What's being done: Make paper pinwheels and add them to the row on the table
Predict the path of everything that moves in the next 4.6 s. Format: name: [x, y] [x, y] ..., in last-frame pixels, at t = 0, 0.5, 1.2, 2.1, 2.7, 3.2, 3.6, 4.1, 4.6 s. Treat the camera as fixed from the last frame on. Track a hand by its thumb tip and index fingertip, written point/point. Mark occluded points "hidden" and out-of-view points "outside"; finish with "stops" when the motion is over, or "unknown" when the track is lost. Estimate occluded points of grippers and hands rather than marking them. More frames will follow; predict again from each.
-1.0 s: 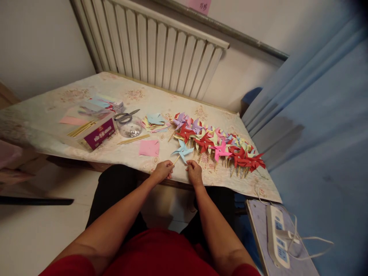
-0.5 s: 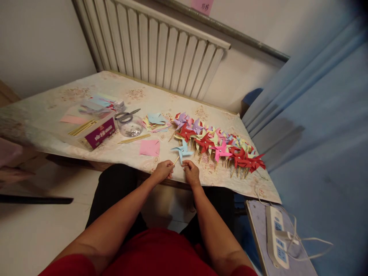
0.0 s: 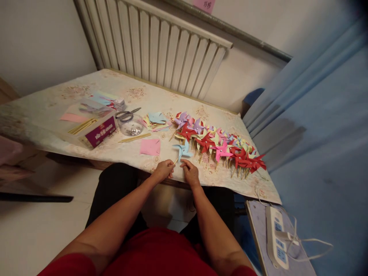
right hand: [186, 167]/[181, 160] [183, 167]/[179, 159] [183, 167]/[178, 161] [193, 165]/[193, 158] [193, 165]/[191, 157] [189, 166]/[185, 161] [186, 168]/[182, 160] stops

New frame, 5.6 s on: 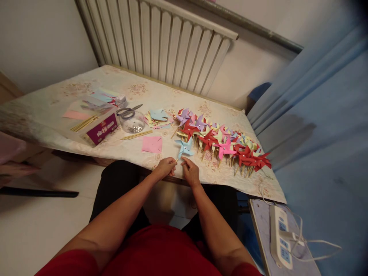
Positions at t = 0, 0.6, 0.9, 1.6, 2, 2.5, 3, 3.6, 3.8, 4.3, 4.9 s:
light blue paper pinwheel: [185, 148] [184, 147] [184, 144] [183, 139] [181, 138] [183, 139] [182, 138] [182, 138] [182, 138] [182, 137] [185, 137]
left hand: [177, 163]/[176, 166] [178, 163]/[176, 166] [178, 158]/[176, 160] [174, 153]/[173, 155] stops
right hand: [186, 166]/[181, 157] [186, 165]/[182, 158] [189, 163]/[187, 158] [190, 159]/[191, 153] [194, 153]/[196, 146] [189, 152]/[188, 146] [179, 152]/[179, 148] [194, 149]/[195, 144] [194, 149]/[193, 144] [187, 154]/[187, 151] [173, 154]/[174, 154]

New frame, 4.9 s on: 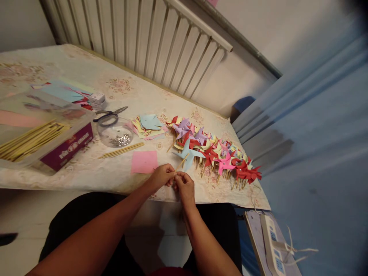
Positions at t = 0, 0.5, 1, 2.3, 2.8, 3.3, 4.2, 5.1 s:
light blue paper pinwheel: [188, 154] [187, 154] [186, 153] [164, 134] [165, 133] [166, 132] [185, 139] [187, 141]
thin wooden stick: [122, 150] [122, 150] [122, 150] [122, 150] [121, 150] [148, 143] [206, 158] [200, 158]
left hand: [176, 173]/[174, 174] [177, 173]/[174, 174] [176, 172]/[173, 174] [156, 160]/[154, 165] [157, 159]/[155, 163] [159, 157]/[158, 162] [177, 160]/[174, 165] [178, 162]/[175, 166]

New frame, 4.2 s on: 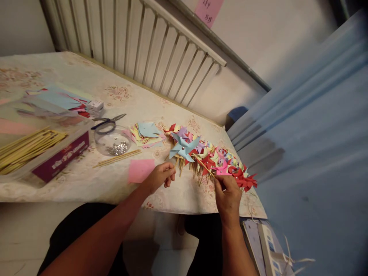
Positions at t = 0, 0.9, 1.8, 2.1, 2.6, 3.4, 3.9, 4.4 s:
light blue paper pinwheel: [184, 148] [187, 150] [189, 153] [189, 153] [189, 154] [191, 157] [193, 161] [194, 163]
thin wooden stick: [205, 167] [200, 167] [199, 168] [200, 167] [199, 170] [220, 164] [218, 159] [215, 161]
right hand: [216, 178]/[214, 178] [211, 178]/[208, 177] [210, 176]/[206, 175] [211, 175]/[207, 174] [210, 177]/[206, 176] [239, 167]/[235, 165] [238, 158]/[233, 158] [234, 157]/[228, 158]

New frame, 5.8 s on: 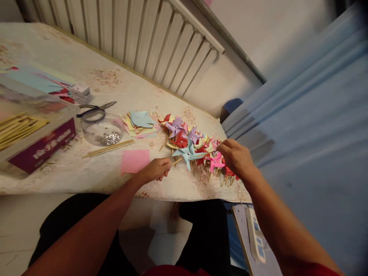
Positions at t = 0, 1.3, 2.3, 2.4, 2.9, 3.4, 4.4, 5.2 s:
light blue paper pinwheel: [189, 154] [188, 149] [186, 149] [186, 149] [187, 153] [189, 155] [190, 156] [174, 137]
thin wooden stick: [207, 154] [210, 167] [194, 169] [194, 169] [197, 172] [199, 172] [198, 174] [188, 169]
left hand: [172, 166]/[168, 172] [171, 163]/[168, 166] [171, 162]/[168, 163] [171, 162]/[168, 163] [171, 162]/[168, 163] [170, 163]/[168, 165] [170, 164]/[168, 165] [169, 159]/[167, 163]
right hand: [223, 150]/[218, 151] [208, 180]/[207, 181] [197, 186]/[196, 188] [197, 187]/[196, 188] [200, 186]/[199, 187] [203, 185]/[201, 186] [201, 185]/[199, 185] [194, 186]/[192, 187]

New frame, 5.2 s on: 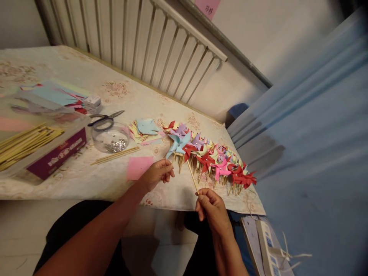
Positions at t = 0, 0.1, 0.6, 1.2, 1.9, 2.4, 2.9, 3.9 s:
light blue paper pinwheel: [178, 144] [177, 144] [174, 144] [177, 144] [172, 158] [162, 165] [165, 170] [163, 179]
thin wooden stick: [193, 177] [189, 176] [180, 174] [196, 170] [180, 185] [182, 187] [183, 188] [179, 183]
left hand: [173, 167]/[171, 170] [174, 167]/[171, 170] [174, 168]/[171, 170] [173, 168]/[171, 171] [170, 181]/[167, 184] [167, 188]/[162, 189] [168, 192]/[163, 194] [163, 202]/[159, 204]
right hand: [199, 195]/[197, 196] [195, 193]/[193, 195] [186, 189]/[186, 191] [203, 183]/[202, 184] [193, 193]/[191, 194] [193, 193]/[191, 194] [195, 194]/[191, 194] [191, 187]/[186, 188]

